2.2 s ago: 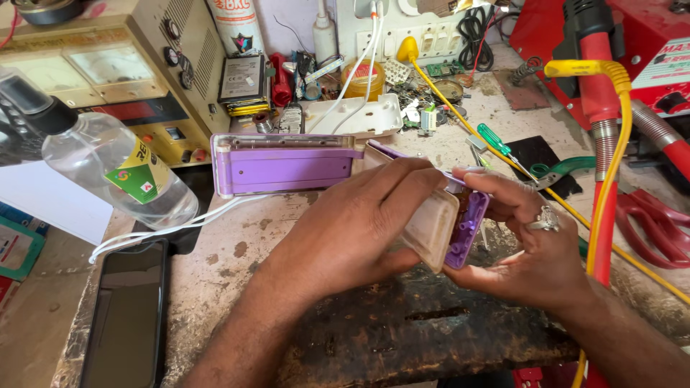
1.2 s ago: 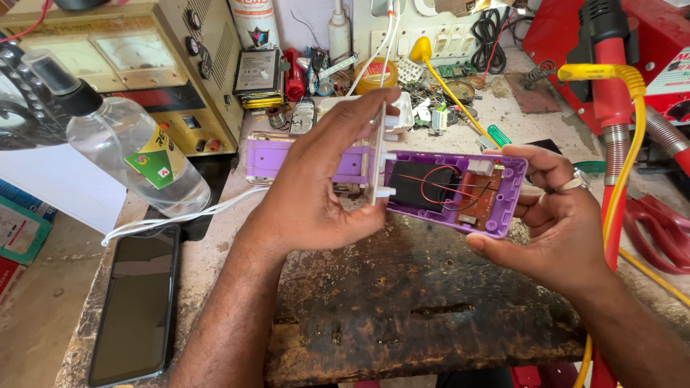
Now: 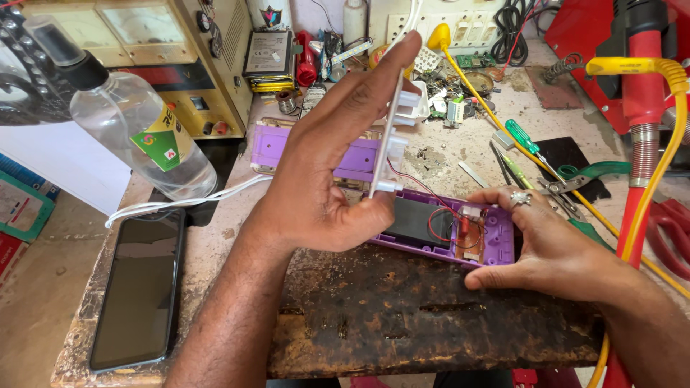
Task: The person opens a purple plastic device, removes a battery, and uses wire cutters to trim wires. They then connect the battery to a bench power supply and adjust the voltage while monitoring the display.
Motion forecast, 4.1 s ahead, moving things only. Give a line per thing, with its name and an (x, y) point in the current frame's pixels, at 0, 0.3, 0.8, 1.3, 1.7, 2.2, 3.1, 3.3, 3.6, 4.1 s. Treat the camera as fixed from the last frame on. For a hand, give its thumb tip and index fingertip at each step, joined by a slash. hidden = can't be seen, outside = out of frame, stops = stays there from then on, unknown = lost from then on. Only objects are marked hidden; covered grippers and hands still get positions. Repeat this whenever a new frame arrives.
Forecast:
purple plastic base casing with circuit board: (440, 228) (439, 231) (439, 231) (439, 231) (439, 231) (439, 231) (439, 231) (446, 233) (437, 238) (429, 242)
translucent white plastic cover: (388, 135) (397, 145) (408, 147) (414, 148) (474, 220) (489, 210) (483, 114) (477, 120) (465, 132) (458, 128)
purple lamp head with clear face: (318, 152) (324, 150) (335, 137) (353, 124) (368, 99) (465, 82) (569, 91) (568, 94) (568, 92) (551, 86)
black rectangular battery: (418, 223) (423, 225) (423, 225) (423, 225) (423, 225) (423, 225) (423, 225) (426, 223) (420, 233) (414, 243)
left hand: (389, 187)/(396, 71) (397, 193)/(411, 75) (395, 192)/(417, 86) (417, 181)/(432, 71) (490, 216)/(538, 141) (450, 210)/(553, 168) (436, 206)/(422, 171) (436, 260)/(430, 198) (423, 280)/(413, 211) (410, 283)/(431, 231)
right hand: (469, 285)/(461, 212) (458, 239)/(462, 184) (453, 183)/(448, 194) (458, 192)/(449, 191) (504, 139)/(467, 134) (582, 101)/(528, 108) (519, 140)/(574, 121) (513, 144)/(558, 125) (499, 149)/(539, 120) (472, 174)/(482, 156)

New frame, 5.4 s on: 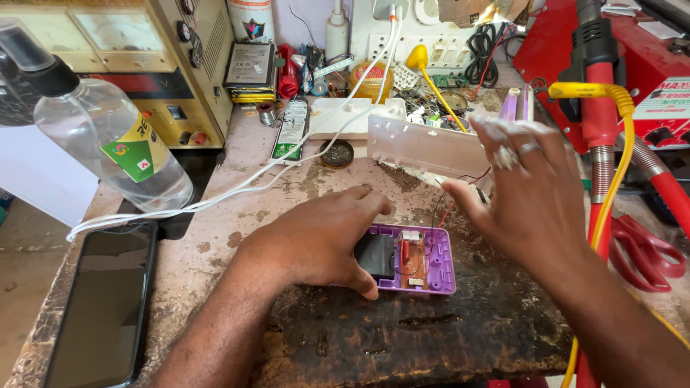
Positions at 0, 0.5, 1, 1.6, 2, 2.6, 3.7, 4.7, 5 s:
purple plastic base casing with circuit board: (383, 259) (367, 259) (367, 259) (367, 259) (382, 249) (382, 251) (361, 272) (366, 274) (368, 275)
translucent white plastic cover: (433, 148) (439, 168) (435, 181) (426, 175) (434, 173) stops
purple lamp head with clear face: (517, 107) (481, 100) (471, 100) (441, 94) (446, 104) stops
black rectangular battery: (373, 255) (353, 260) stops
left hand: (368, 301)/(388, 207) (380, 268)/(385, 198) (378, 263)/(383, 226) (370, 255)/(369, 222) (383, 300)/(379, 226) (337, 300)/(331, 222) (331, 302)/(334, 236) (342, 303)/(331, 215) (347, 315)/(337, 204)
right hand: (448, 192)/(479, 128) (473, 171)/(480, 155) (482, 165)/(474, 155) (461, 153)/(452, 134) (423, 268)/(421, 223) (402, 253)/(401, 231) (374, 283)/(354, 237) (381, 280)/(372, 233) (380, 280)/(370, 235)

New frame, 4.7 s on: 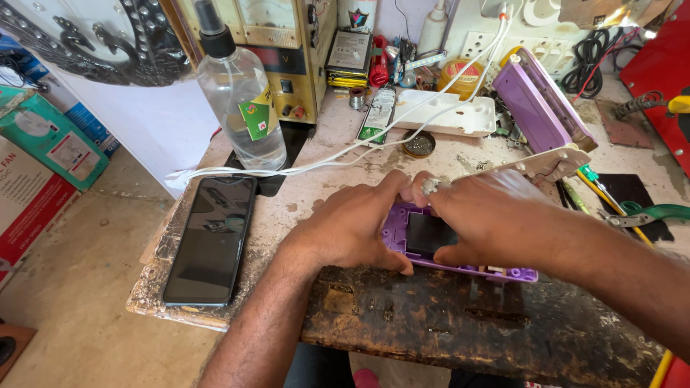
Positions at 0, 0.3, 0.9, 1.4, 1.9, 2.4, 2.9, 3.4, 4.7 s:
purple plastic base casing with circuit board: (447, 246) (449, 246) (448, 246) (448, 246) (443, 247) (446, 244) (450, 243) (460, 239) (432, 230)
black rectangular battery: (430, 235) (429, 235) (434, 235) (436, 232) (433, 234) (434, 232) (435, 232) (479, 215) (595, 274)
left hand: (410, 275)/(410, 193) (413, 287)/(418, 184) (414, 276)/(423, 202) (413, 273)/(419, 206) (411, 276)/(417, 208) (417, 276)/(421, 179) (418, 274)/(422, 189) (420, 273)/(424, 202) (476, 229)/(464, 230)
right hand: (448, 264)/(444, 219) (447, 264)/(442, 220) (438, 263)/(441, 216) (438, 264)/(444, 218) (437, 263)/(435, 214) (436, 259)/(439, 221) (444, 258)/(453, 218) (489, 232)/(480, 161) (609, 314)/(641, 281)

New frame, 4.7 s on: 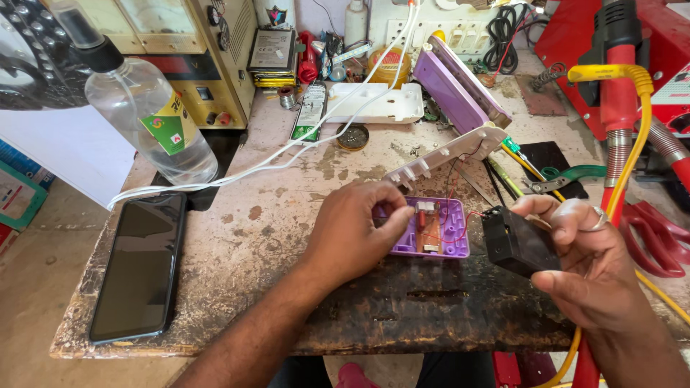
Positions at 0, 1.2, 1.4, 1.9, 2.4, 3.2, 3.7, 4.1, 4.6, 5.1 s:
black rectangular battery: (519, 244) (472, 249) (470, 247) (465, 243) stops
green-handled wire cutters: (555, 184) (555, 184) (555, 184) (552, 184) (560, 169) (483, 124) (479, 128) (453, 136) (427, 143) (470, 161)
left hand: (409, 214)/(399, 218) (414, 203)/(415, 196) (426, 199)/(421, 196) (421, 197)/(425, 187) (422, 199)/(425, 191) (419, 194)/(416, 194) (408, 172)/(413, 171) (402, 170)/(409, 168) (402, 170)/(405, 173) (410, 171)/(417, 166)
right hand: (539, 281)/(563, 243) (474, 282)/(477, 217) (473, 283)/(477, 214) (556, 222)/(559, 224) (554, 199)/(564, 189) (538, 130)/(534, 111) (563, 150)/(475, 127) (479, 230)/(444, 132) (427, 254)/(417, 127) (484, 216)/(460, 131)

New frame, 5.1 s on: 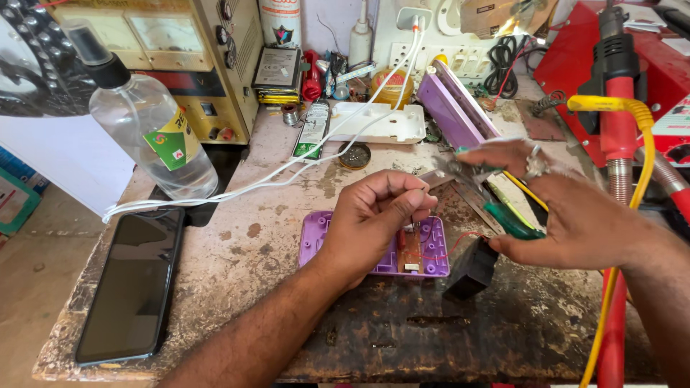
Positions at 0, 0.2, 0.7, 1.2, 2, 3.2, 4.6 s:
green-handled wire cutters: (480, 190) (474, 190) (458, 190) (463, 195) (471, 196) (457, 195) (509, 159)
left hand: (416, 196)/(424, 192) (413, 192)/(416, 184) (407, 189)/(411, 183) (412, 194)/(414, 187) (415, 200)/(419, 193) (410, 191)/(410, 184) (418, 197)/(422, 192)
right hand: (493, 246)/(468, 159) (493, 242)/(458, 168) (484, 238)/(461, 202) (488, 241)/(459, 193) (497, 242)/(475, 198) (471, 242)/(455, 183) (508, 202)/(497, 150)

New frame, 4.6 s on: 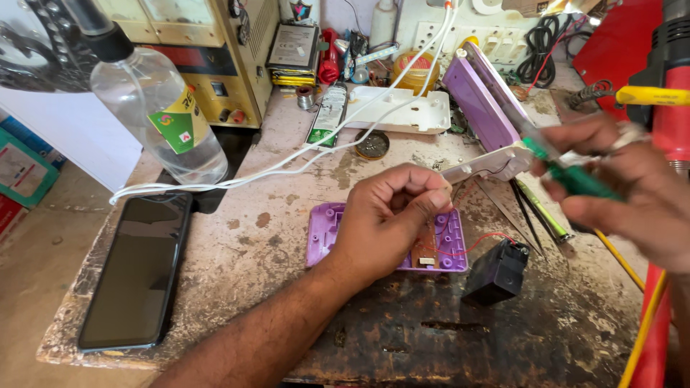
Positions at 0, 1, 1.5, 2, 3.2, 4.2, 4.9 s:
green-handled wire cutters: (550, 157) (621, 265) (573, 283) (573, 280) (596, 266) (543, 271) (542, 283)
left hand: (443, 196)/(447, 190) (520, 335)/(508, 201) (518, 312)/(507, 198) (520, 313)/(501, 204) (515, 318)/(508, 202) (391, 171)/(378, 165) (450, 228)/(450, 220)
right hand: (543, 205)/(533, 147) (612, 321)/(597, 223) (581, 335)/(571, 245) (591, 331)/(569, 251) (582, 288)/(574, 225) (519, 291)/(528, 228) (533, 275)/(545, 225)

